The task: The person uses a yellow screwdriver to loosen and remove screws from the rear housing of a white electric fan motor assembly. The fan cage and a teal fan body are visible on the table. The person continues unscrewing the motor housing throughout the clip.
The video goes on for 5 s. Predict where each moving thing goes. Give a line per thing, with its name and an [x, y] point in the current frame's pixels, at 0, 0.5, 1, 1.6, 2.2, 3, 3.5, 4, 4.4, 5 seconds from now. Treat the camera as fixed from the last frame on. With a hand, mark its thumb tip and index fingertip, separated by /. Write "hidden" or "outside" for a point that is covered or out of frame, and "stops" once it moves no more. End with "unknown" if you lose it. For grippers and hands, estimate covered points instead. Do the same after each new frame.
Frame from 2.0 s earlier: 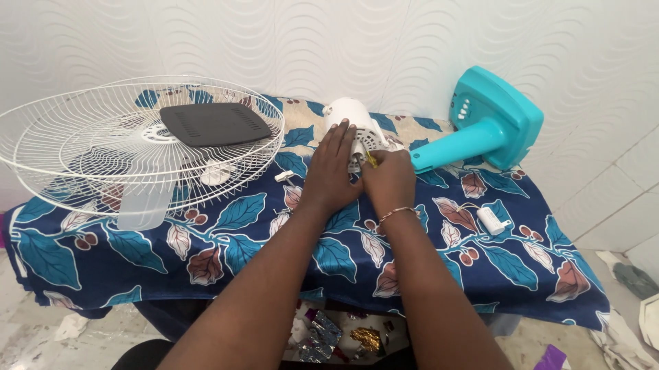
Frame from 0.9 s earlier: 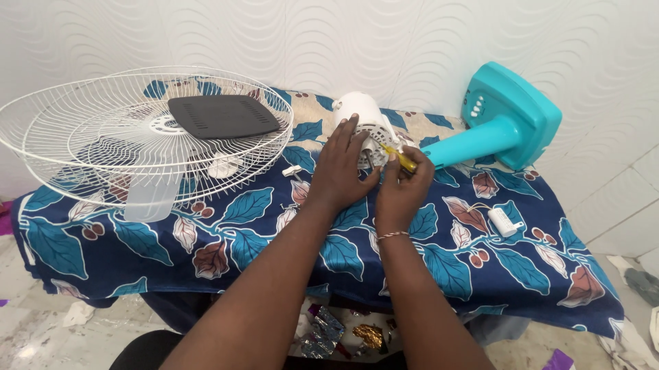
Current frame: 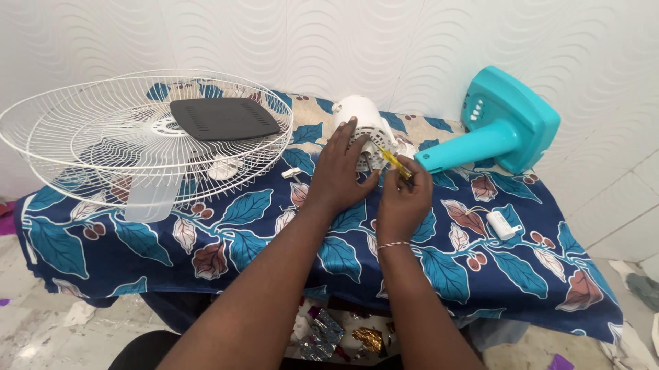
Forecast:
yellow screwdriver: [393, 161] [395, 163] [393, 162] [383, 166] [387, 166] [378, 162] [379, 168] [378, 160] [377, 155] [378, 153]
right hand: [392, 167]/[398, 158] [393, 169]/[399, 160] [388, 163]/[396, 156] [376, 174]/[377, 157] [398, 168]/[395, 171] [379, 169]/[383, 158] [372, 171]/[382, 156] [371, 171]/[379, 157] [378, 156]/[385, 162] [377, 156]/[381, 156]

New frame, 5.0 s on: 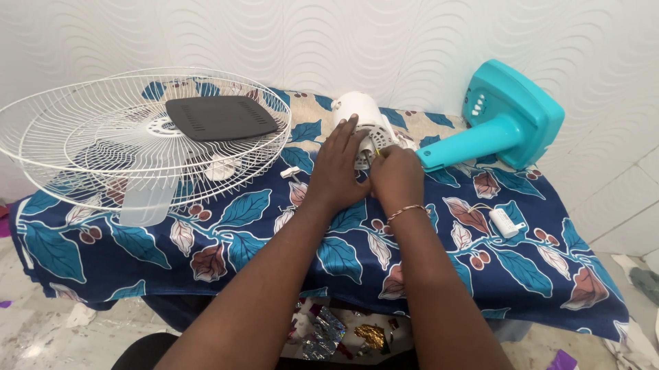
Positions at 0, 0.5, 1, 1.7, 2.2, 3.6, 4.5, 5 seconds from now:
yellow screwdriver: [378, 152] [384, 156] [383, 157] [385, 156] [390, 154] [409, 159] [402, 98] [425, 148]
left hand: [375, 174]/[365, 130] [374, 173]/[367, 131] [375, 173]/[365, 130] [377, 171]/[363, 131] [375, 173]/[364, 131] [372, 177]/[366, 137] [374, 176]/[363, 133] [365, 157]/[367, 136]
right hand: [377, 155]/[382, 155] [375, 151]/[384, 168] [376, 156]/[385, 154] [383, 162]/[383, 149] [386, 160]/[391, 147] [399, 149]/[413, 152] [387, 96]/[402, 84] [431, 131]/[435, 130]

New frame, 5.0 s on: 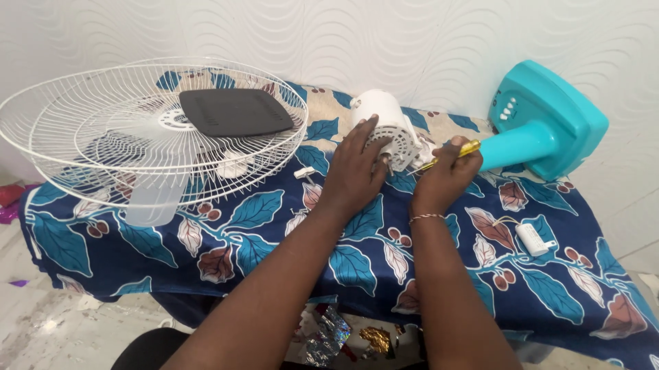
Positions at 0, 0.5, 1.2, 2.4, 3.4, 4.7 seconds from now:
yellow screwdriver: [451, 155] [433, 151] stops
left hand: [385, 162]/[388, 139] [382, 160]/[390, 136] [380, 145]/[383, 148] [387, 144]/[390, 138] [390, 138]/[390, 136] [398, 137]/[399, 134]
right hand: [460, 136]/[463, 135] [421, 145]/[423, 149] stops

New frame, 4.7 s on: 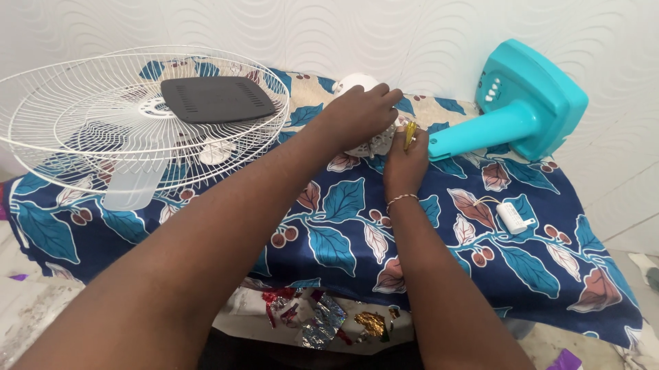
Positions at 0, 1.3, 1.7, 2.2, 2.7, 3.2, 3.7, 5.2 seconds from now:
yellow screwdriver: [410, 134] [409, 133] [409, 133] [409, 135] [409, 136] [409, 135] [413, 132] [392, 120]
left hand: [377, 122]/[378, 119] [369, 129]/[367, 129] [371, 119]/[372, 114] [312, 149]/[314, 145] [293, 179]/[304, 172] [292, 169]/[305, 164] [358, 161]/[350, 132] [367, 138]/[337, 115]
right hand: [399, 127]/[403, 134] [399, 128]/[404, 132] [398, 127]/[404, 131] [398, 128]/[404, 133] [398, 130]/[403, 136] [397, 130]/[401, 136] [402, 130]/[398, 139] [369, 118]/[381, 123]

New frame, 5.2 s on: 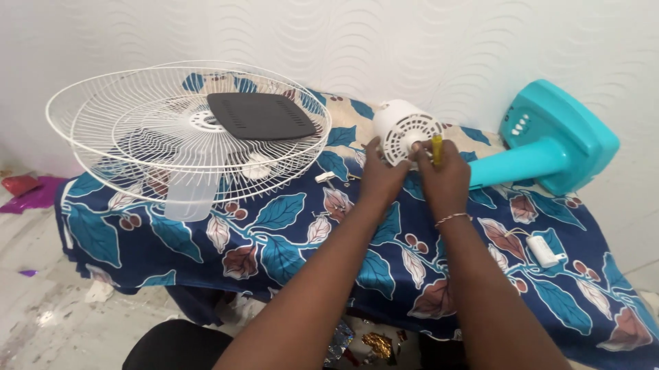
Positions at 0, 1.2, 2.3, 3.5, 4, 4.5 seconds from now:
yellow screwdriver: [437, 149] [445, 179] [438, 182] [413, 165] [420, 182] [424, 186]
right hand: [415, 146]/[425, 151] [441, 179]/[448, 174] [433, 179]/[440, 175] [413, 181]/[418, 180] [424, 170]/[411, 180] [411, 167]/[419, 166]

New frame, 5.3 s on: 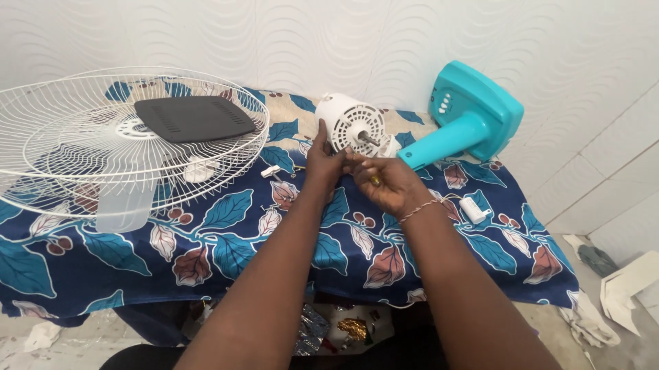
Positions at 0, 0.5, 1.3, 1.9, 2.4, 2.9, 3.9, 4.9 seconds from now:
yellow screwdriver: [371, 175] [372, 171] [374, 164] [372, 161] [371, 158] [379, 160] [386, 173] [379, 159]
right hand: [367, 163]/[352, 160] [350, 166]/[358, 166] [376, 158]/[373, 163] [362, 163]/[361, 156] [364, 161]/[379, 154] [380, 147]/[383, 157] [381, 163]/[378, 163] [372, 158]/[379, 153]

